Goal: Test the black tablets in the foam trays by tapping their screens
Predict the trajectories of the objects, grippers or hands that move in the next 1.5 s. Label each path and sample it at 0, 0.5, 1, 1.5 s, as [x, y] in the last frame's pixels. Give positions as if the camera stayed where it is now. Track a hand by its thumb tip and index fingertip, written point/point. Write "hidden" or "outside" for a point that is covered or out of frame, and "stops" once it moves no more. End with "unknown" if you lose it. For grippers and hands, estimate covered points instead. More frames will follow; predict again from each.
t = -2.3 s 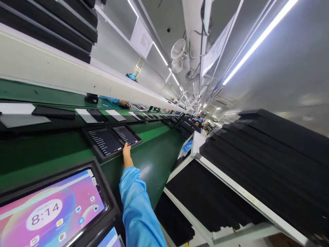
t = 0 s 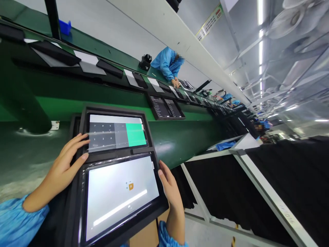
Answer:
left hand: [86, 153]/[90, 142] [100, 125]/[101, 118] [95, 128]/[102, 124] [102, 131]/[104, 126]
right hand: [159, 169]/[160, 160] [143, 132]/[144, 124] stops

